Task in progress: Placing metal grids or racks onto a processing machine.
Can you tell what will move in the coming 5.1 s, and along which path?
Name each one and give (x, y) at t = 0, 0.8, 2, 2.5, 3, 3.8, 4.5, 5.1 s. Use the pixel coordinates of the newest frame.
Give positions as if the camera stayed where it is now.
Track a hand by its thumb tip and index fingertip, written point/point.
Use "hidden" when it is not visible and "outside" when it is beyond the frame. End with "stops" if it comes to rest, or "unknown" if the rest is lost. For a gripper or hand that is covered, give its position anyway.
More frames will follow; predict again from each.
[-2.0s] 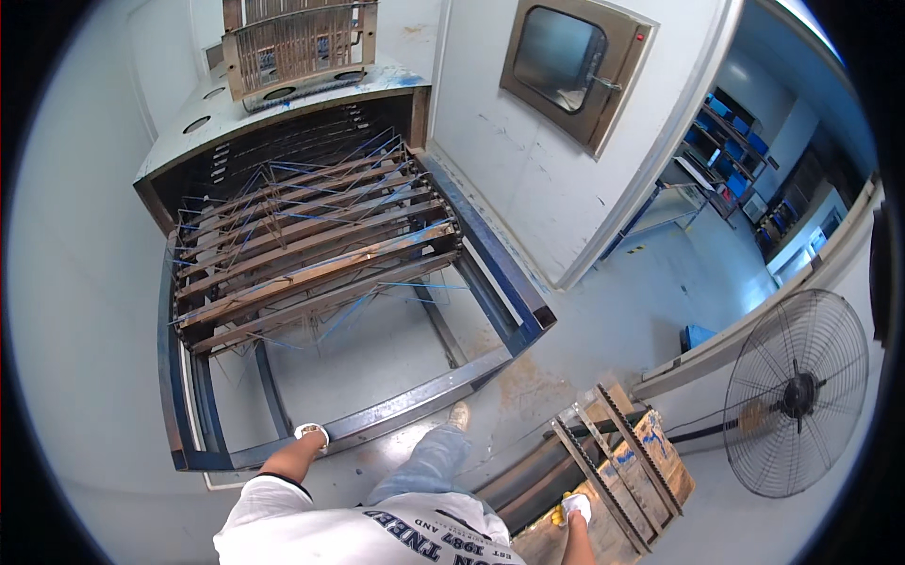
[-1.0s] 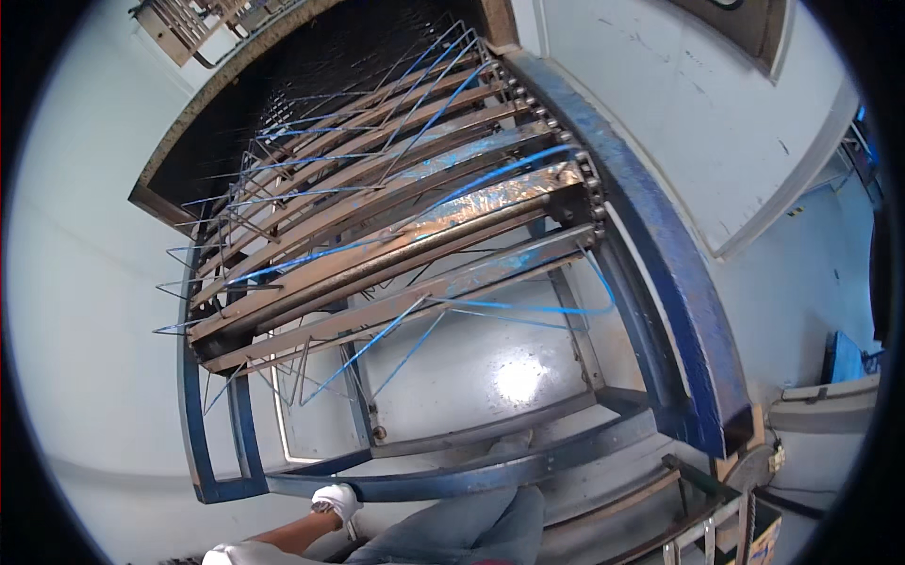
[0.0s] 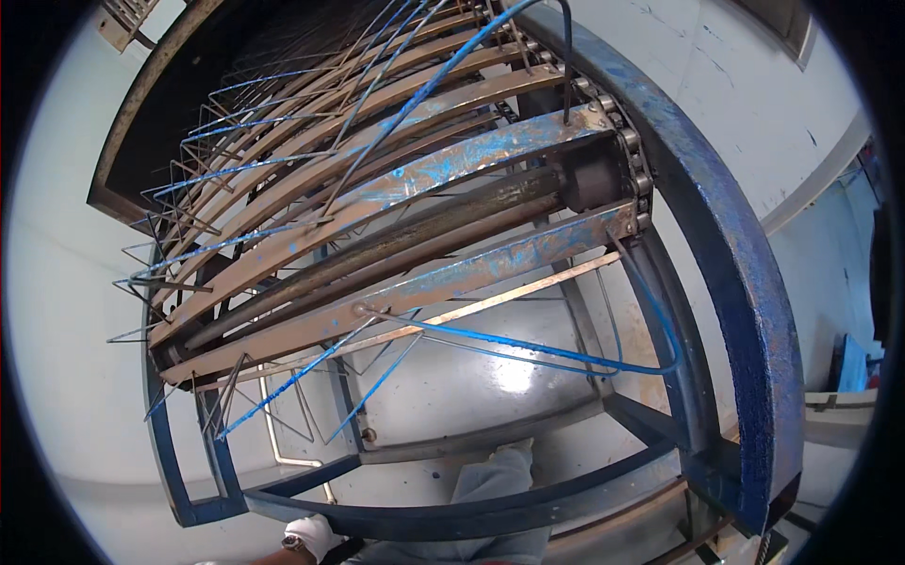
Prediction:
left hand: (327, 527)/(325, 528) (328, 526)/(316, 519) (352, 474)/(349, 440) (340, 485)/(337, 453) (339, 486)/(340, 455) (335, 488)/(334, 460) (338, 482)/(335, 455) (333, 482)/(334, 466)

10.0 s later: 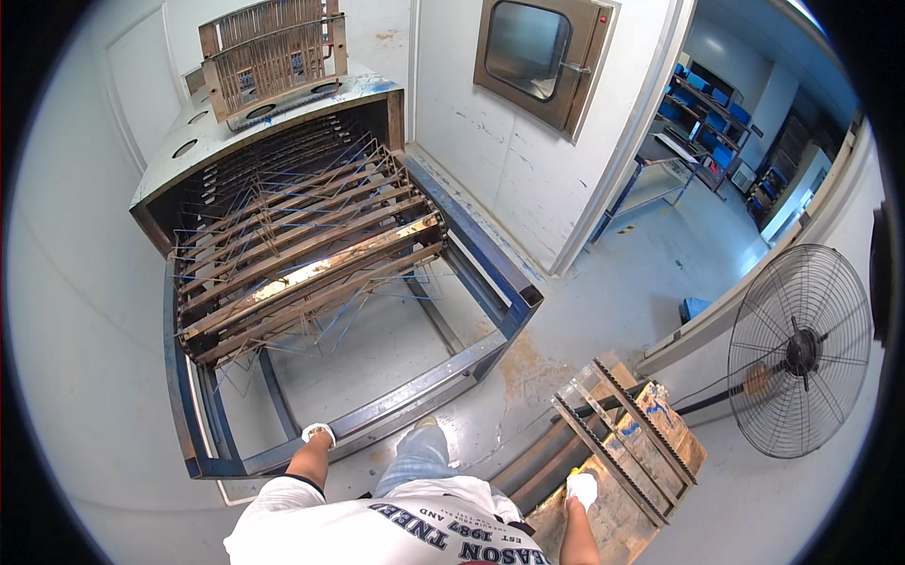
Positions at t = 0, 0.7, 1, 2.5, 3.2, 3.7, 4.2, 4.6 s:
left hand: (330, 448)/(324, 435) (325, 451)/(321, 441) (312, 450)/(306, 439) (318, 443)/(308, 444) (305, 440)/(294, 439) (311, 438)/(299, 436) (320, 434)/(306, 432) (323, 433)/(311, 429)

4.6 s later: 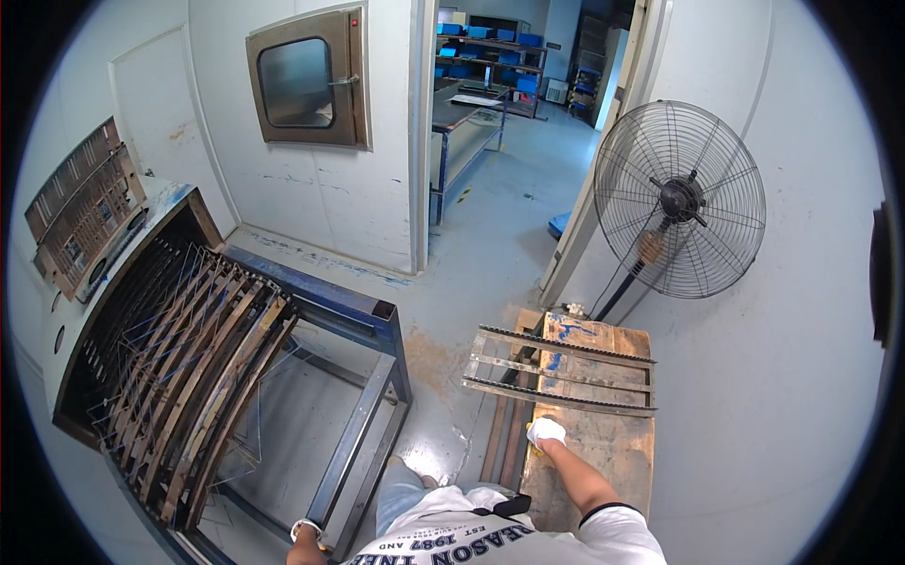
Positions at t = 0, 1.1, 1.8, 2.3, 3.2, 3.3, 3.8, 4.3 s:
left hand: (317, 530)/(306, 532) (316, 549)/(319, 538) (324, 527)/(314, 532) (318, 541)/(305, 546) (318, 532)/(309, 536) (317, 529)/(309, 535) (318, 541)/(319, 530) (321, 545)/(319, 536)

